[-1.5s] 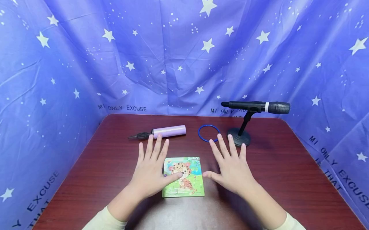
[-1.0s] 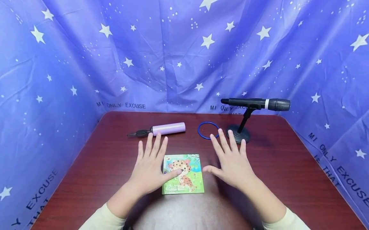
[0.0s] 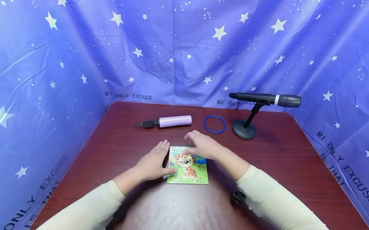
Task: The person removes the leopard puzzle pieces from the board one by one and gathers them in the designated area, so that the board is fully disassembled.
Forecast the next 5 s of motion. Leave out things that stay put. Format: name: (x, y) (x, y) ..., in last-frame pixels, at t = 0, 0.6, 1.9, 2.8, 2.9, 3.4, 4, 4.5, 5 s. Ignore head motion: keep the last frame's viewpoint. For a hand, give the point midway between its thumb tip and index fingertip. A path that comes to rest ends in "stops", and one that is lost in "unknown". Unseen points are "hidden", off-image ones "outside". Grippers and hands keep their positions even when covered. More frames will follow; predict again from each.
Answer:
puzzle corner piece with pink ear: (178, 155) (178, 154) (177, 154) (177, 154) (177, 154) (178, 152) (189, 144) (214, 151) (214, 153)
left hand: (175, 157) (176, 160) (176, 160) (175, 159) (174, 162) (175, 173) stops
right hand: (186, 146) (181, 157) (179, 158) (180, 157) (179, 157) (179, 153) (193, 142) (218, 148) (218, 150)

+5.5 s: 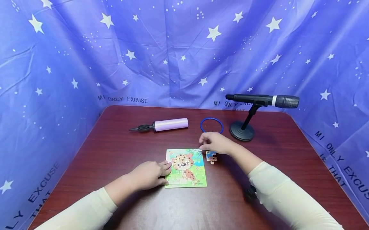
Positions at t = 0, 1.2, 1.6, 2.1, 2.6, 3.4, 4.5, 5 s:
puzzle piece with spotted forehead: (185, 157) (184, 156) (185, 156) (184, 156) (185, 156) (220, 147) (226, 156) hidden
right hand: (202, 148) (183, 156) (185, 155) (184, 155) (185, 155) (221, 145) (223, 149) (194, 165)

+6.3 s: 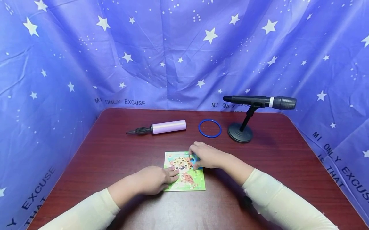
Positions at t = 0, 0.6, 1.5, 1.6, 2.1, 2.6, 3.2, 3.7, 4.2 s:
blue-green puzzle corner piece: (195, 158) (226, 149) (238, 158) stops
puzzle edge piece with pond and tail: (195, 171) (195, 171) (195, 171) (195, 171) (195, 171) (195, 169) (194, 169) (206, 160) (242, 173)
right hand: (194, 163) (223, 148) (237, 155) (237, 155) (234, 155) (195, 172) (195, 173) (207, 159) (243, 169)

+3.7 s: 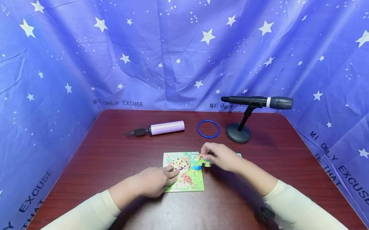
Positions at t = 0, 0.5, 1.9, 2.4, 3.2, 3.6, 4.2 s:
puzzle edge piece with pond and tail: (204, 160) (240, 173) stops
puzzle piece with leopard face: (183, 171) (183, 171) (183, 170) (183, 170) (212, 163) (226, 170) (226, 171)
right hand: (206, 159) (241, 169) (189, 173) (188, 173) (219, 160) (233, 167) (233, 167)

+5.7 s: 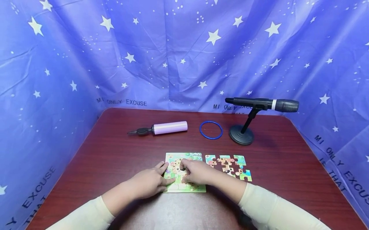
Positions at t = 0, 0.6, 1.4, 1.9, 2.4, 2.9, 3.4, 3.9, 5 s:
puzzle edge piece with purple flower: (174, 171) (173, 170) (213, 172) stops
green grass puzzle corner piece: (197, 183) (197, 183) (197, 183) (197, 183) (197, 183) (196, 180) (196, 180) (196, 179) (249, 188)
right hand: (184, 177) (182, 174) (223, 173) (223, 174) (209, 170) (197, 179) (197, 178) (198, 177) (252, 183)

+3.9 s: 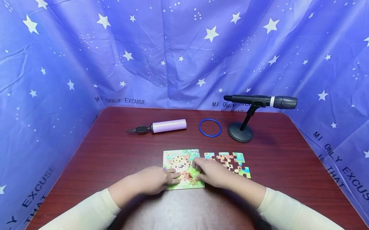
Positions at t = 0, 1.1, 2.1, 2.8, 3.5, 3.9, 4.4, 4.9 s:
green grass puzzle corner piece: (195, 177) (247, 185) stops
puzzle piece with leopard body: (184, 180) (184, 180) (184, 180) (184, 179) (184, 178) (184, 177) (224, 179) (233, 184)
right hand: (197, 175) (251, 180) (232, 170) (191, 181) (190, 180) (192, 176) (231, 175) (240, 181)

